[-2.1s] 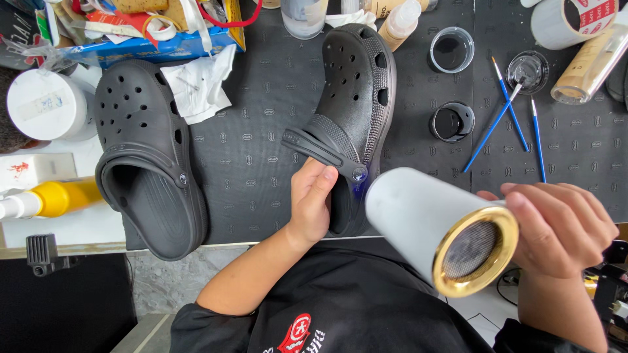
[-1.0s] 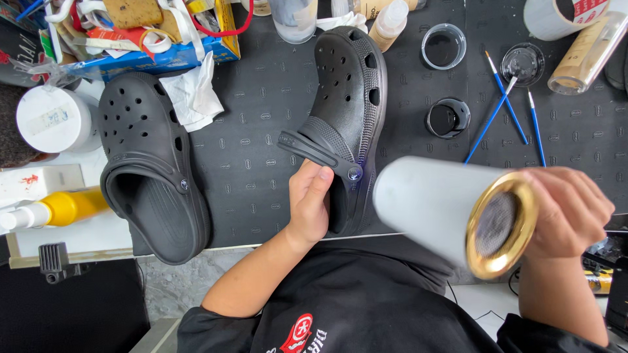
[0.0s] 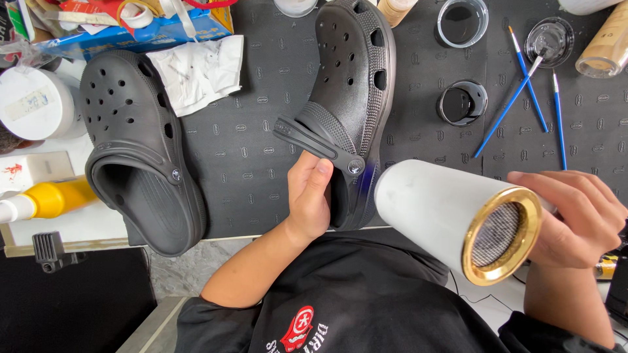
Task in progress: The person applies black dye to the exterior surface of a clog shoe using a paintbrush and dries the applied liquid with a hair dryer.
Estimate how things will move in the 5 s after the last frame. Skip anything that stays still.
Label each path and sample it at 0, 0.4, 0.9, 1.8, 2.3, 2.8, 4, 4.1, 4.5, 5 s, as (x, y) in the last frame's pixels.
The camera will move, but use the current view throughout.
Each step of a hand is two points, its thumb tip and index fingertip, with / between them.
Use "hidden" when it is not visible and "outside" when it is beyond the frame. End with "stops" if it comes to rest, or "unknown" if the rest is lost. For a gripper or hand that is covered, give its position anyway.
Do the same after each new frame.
black clog shoe: (348, 108) (346, 110) (342, 111) (333, 111) (335, 111) (326, 110) (339, 113) (328, 130) stops
white and gold hair dryer: (456, 218) (462, 207) (477, 112) (441, 136) (451, 133) (431, 117) (465, 64) (429, 83) (411, 64) (421, 85)
left hand: (323, 162)/(343, 150) (318, 164)/(336, 143) (315, 164)/(334, 139) (324, 167)/(342, 143) stops
right hand: (490, 207)/(519, 192) (505, 182)/(530, 181) (493, 138)/(545, 116) (494, 143)/(528, 133) (501, 143)/(520, 124) (503, 122)/(523, 105) (500, 104)/(539, 71) (490, 102)/(526, 77) (495, 101)/(521, 73) (488, 105)/(523, 83)

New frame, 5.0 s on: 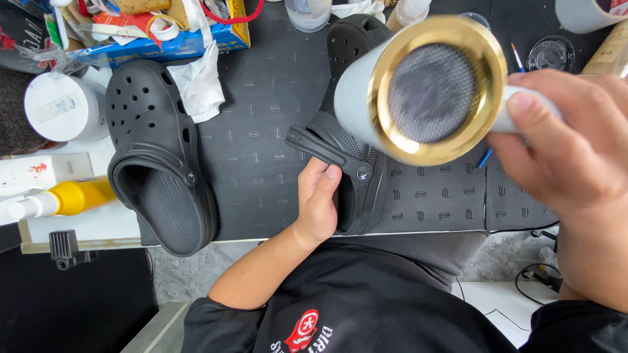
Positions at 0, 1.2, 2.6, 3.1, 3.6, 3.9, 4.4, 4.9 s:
black clog shoe: (338, 135) (354, 117) (357, 125) (364, 129) (392, 150) (399, 166) (391, 172) (400, 167)
white and gold hair dryer: (424, 91) (415, 275) hidden outside outside stops
left hand: (332, 168)/(350, 150) (327, 168)/(346, 152) (314, 167)/(334, 137) (316, 175)/(340, 150) (332, 217)/(355, 184) (337, 227)/(354, 202) (344, 235)/(371, 199) (352, 268)/(364, 249)
right hand: (489, 112)/(518, 89) (472, 249)/(479, 249) unknown

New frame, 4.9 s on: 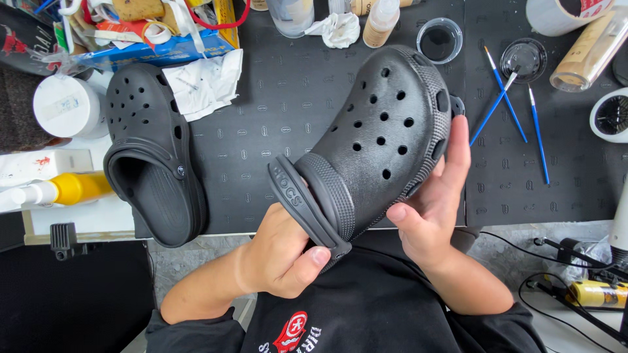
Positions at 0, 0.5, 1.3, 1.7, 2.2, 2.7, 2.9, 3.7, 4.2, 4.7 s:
black clog shoe: (366, 159) (343, 155) (336, 163) (349, 178) (348, 179) (350, 186) (348, 183) (337, 150) (333, 150) (320, 164)
left hand: (320, 251)/(333, 235) (310, 238)/(323, 223) (290, 228)/(312, 218) (297, 233)/(327, 213) (288, 233)/(320, 216) (283, 229)/(319, 219) (280, 230)/(319, 215) (309, 251)/(319, 228) (316, 248)/(321, 226) (296, 218)/(307, 210)
right hand: (394, 206)/(462, 125) (525, 220)/(453, 105) (408, 222)/(412, 207) (351, 250)/(369, 211) (353, 257)/(382, 229) (345, 256)/(368, 237) (345, 257)/(364, 233) (339, 246)/(352, 200) (342, 243)/(354, 185) (500, 143)/(499, 139)

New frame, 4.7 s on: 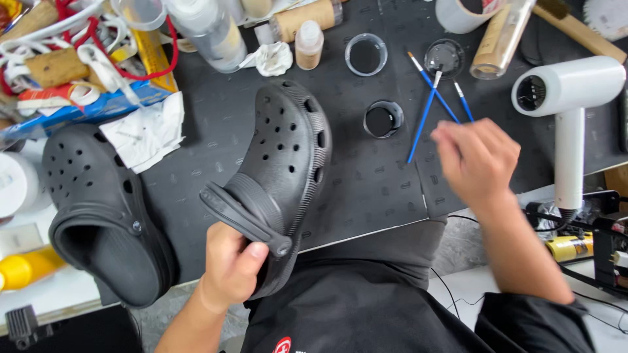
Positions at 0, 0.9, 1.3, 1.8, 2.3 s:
black clog shoe: (275, 184) (262, 164) (265, 165) (261, 168) (249, 158)
blue paintbrush: (424, 117) (428, 111) (433, 110) (421, 107) (459, 82)
left hand: (260, 244)/(271, 233) (224, 206)/(244, 167) (237, 207)/(253, 172) (223, 206)/(274, 195) (215, 201)/(273, 181)
right hand: (437, 135)/(435, 133) (404, 108)/(412, 108) (403, 105)/(412, 104) (397, 104)/(404, 104) (433, 81)/(434, 90)

